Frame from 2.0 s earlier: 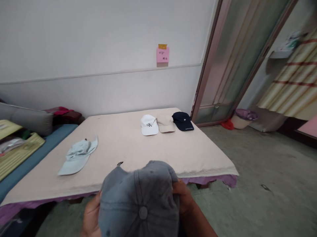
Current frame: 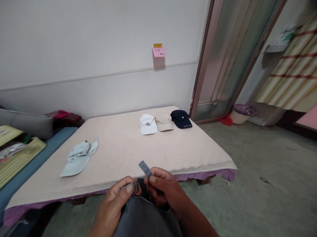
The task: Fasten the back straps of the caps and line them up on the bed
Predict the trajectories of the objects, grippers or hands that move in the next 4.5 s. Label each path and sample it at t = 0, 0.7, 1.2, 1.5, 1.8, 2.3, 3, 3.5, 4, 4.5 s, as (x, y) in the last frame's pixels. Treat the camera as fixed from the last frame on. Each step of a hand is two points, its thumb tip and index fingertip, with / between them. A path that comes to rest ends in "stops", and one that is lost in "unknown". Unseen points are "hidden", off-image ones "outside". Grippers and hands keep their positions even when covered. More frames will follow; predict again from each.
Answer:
gray baseball cap: (146, 216) (152, 222) (151, 224) (151, 223) (149, 223) (148, 226) (151, 226) (152, 230) (152, 229) (152, 226)
left hand: (134, 181)/(137, 191) (146, 184)/(145, 191) (145, 186)/(143, 189) (139, 183)/(139, 195) (137, 183)/(139, 190) (138, 185)/(141, 194) (142, 187)/(142, 199) (144, 190)/(146, 199) (145, 196)/(144, 202) (143, 193)/(141, 201)
right hand: (150, 176)/(148, 182) (148, 188)/(150, 186) (149, 178)/(149, 185) (159, 169)/(149, 178) (153, 176)/(151, 186) (148, 185)/(147, 196) (147, 193)/(149, 197) (146, 195)/(142, 190) (149, 192)/(149, 190) (152, 186)/(152, 185)

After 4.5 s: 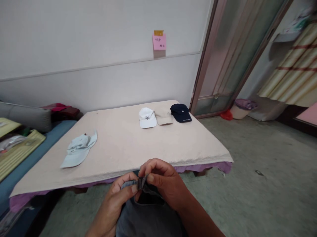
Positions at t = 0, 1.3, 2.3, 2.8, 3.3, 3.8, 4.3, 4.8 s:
gray baseball cap: (148, 213) (143, 209) (149, 214) (150, 213) (151, 216) (152, 218) stops
left hand: (139, 183)/(137, 190) (135, 185)/(132, 183) (143, 186)/(140, 187) (145, 185)/(142, 187) (146, 188)/(143, 191) (147, 187)/(143, 192) (147, 189)/(144, 194) (148, 188)/(143, 191)
right hand: (148, 176)/(148, 176) (146, 175)/(147, 174) (147, 179)/(147, 178) (148, 179)/(149, 178) (150, 182)/(148, 182) (151, 183)/(150, 182) (151, 186)/(149, 185) (152, 187)/(150, 183)

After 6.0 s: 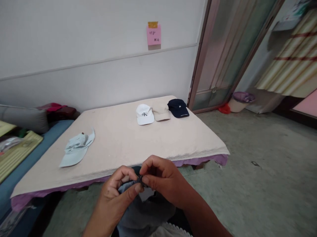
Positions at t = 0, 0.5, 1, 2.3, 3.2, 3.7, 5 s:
left hand: (141, 181)/(136, 181) (139, 179)/(135, 181) (138, 178)/(133, 184) (138, 176)/(134, 179) (137, 175)/(133, 175) (137, 173)/(132, 173) (138, 182)/(138, 179)

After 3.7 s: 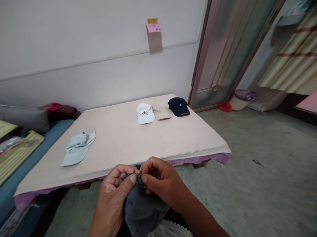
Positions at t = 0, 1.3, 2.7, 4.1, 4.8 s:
left hand: (137, 172)/(133, 172) (138, 182)/(138, 179) (142, 181)/(142, 176) (138, 180)/(137, 182) (139, 180)/(138, 179)

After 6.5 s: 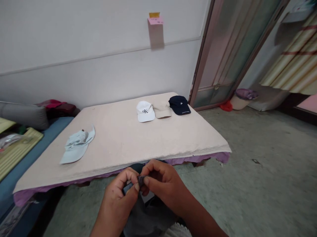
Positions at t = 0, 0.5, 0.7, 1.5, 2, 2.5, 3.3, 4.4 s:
gray baseball cap: (147, 213) (146, 214) (147, 215) (147, 215) (148, 213) (148, 213) (145, 213) (126, 217)
left hand: (139, 182)/(137, 189) (139, 185)/(137, 189) (139, 188)/(136, 191) (139, 188)/(136, 192) (139, 186)/(134, 192) (137, 186)/(133, 192) (138, 181)/(132, 185) (113, 186)/(108, 197)
right hand: (144, 180)/(144, 180) (147, 189)/(141, 181) (147, 191)/(142, 183) (147, 192)/(143, 183) (147, 196)/(144, 182) (145, 196)/(143, 181) (144, 190)/(140, 181) (127, 192)/(122, 182)

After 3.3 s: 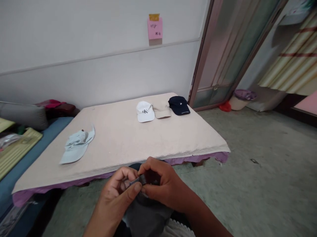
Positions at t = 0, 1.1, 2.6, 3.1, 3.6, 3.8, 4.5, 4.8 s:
gray baseball cap: (146, 211) (128, 215) (139, 198) (124, 198) (115, 178) (117, 178) (138, 170) (146, 162)
left hand: (139, 180)/(133, 184) (115, 184)/(109, 195) (108, 197)/(116, 193) unknown
right hand: (145, 189)/(141, 180) (128, 190)/(124, 180) unknown

